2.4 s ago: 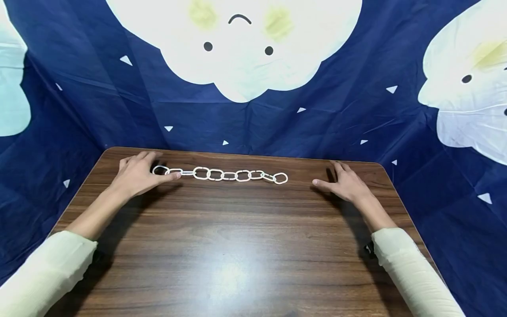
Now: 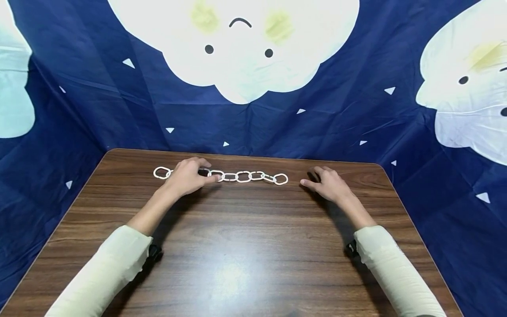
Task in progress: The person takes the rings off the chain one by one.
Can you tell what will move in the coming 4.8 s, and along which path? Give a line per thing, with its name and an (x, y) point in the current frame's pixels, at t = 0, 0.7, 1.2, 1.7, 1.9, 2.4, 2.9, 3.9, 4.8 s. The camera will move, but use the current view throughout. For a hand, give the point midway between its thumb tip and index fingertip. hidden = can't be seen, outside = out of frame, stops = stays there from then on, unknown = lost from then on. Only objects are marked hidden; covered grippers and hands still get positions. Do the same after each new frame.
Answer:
left hand: (208, 171) (220, 172) (233, 173) (243, 176) (246, 176) (255, 175) (263, 176) (269, 175) (269, 179)
right hand: (301, 175) (297, 175) (292, 177) (288, 177) (287, 177) (284, 176) (282, 176) (281, 176) (278, 177)

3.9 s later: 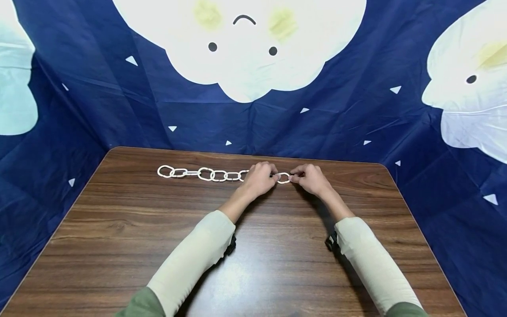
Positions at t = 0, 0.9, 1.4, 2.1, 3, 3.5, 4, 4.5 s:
white plastic ring chain: (218, 176) (219, 176) (219, 176) (219, 176) (218, 176) (215, 176) (213, 175) (208, 174)
white plastic ring: (284, 178) (282, 178) (281, 179) (276, 177) (270, 170) (267, 168) (264, 166) (261, 164)
white plastic ring: hidden hidden hidden (271, 181) (265, 177) (263, 177) (262, 175) (260, 172)
left hand: (272, 175) (272, 178) (271, 179) (267, 177) (263, 169) (259, 166) (256, 163) (250, 161)
right hand: (283, 176) (280, 176) (279, 177) (273, 175) (266, 170) (263, 167) (260, 165) (259, 163)

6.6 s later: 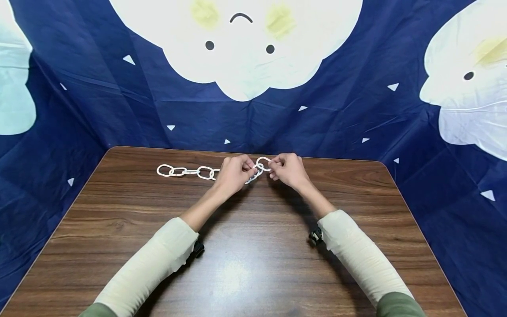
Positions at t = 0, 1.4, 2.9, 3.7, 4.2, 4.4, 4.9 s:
white plastic ring: (265, 164) (279, 176) (313, 183) (320, 185) stops
left hand: (248, 170) (251, 164) (252, 159) stops
right hand: (262, 164) (279, 174) (314, 182) (321, 184) (320, 178) (317, 175) (300, 170)

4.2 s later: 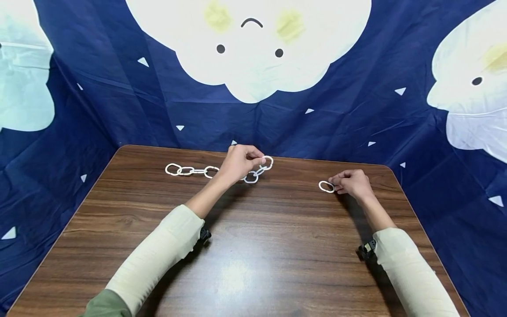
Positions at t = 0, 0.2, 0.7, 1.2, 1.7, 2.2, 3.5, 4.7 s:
left hand: (258, 159) (258, 159) (260, 159) (259, 159) (258, 159) (258, 159) (256, 160) (255, 172)
right hand: (325, 180) (322, 177) (305, 172) (287, 169) (273, 169) (265, 167) (263, 162) (263, 161)

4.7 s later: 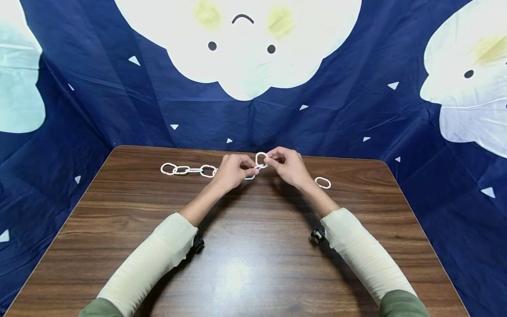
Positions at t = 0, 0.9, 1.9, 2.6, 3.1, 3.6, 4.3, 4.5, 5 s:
white plastic ring: (261, 160) (264, 164) (265, 171) (267, 173) (269, 175) (274, 178) (286, 184) (293, 185) (303, 184)
left hand: (251, 169) (248, 166) (245, 164) (247, 164) (248, 164) (244, 161) (248, 157) (250, 157) (254, 157)
right hand: (258, 159) (259, 160) (261, 166) (262, 168) (263, 171) (266, 173) (282, 181) (290, 181) (301, 180)

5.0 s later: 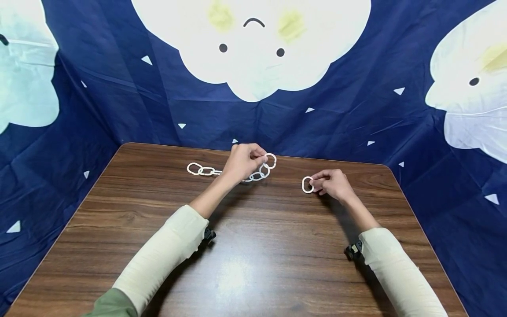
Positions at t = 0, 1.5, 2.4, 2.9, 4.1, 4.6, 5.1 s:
left hand: (260, 157) (261, 156) (260, 155) (261, 155) (257, 160) (259, 166) (263, 172)
right hand: (305, 181) (302, 173) (271, 158) (266, 156) stops

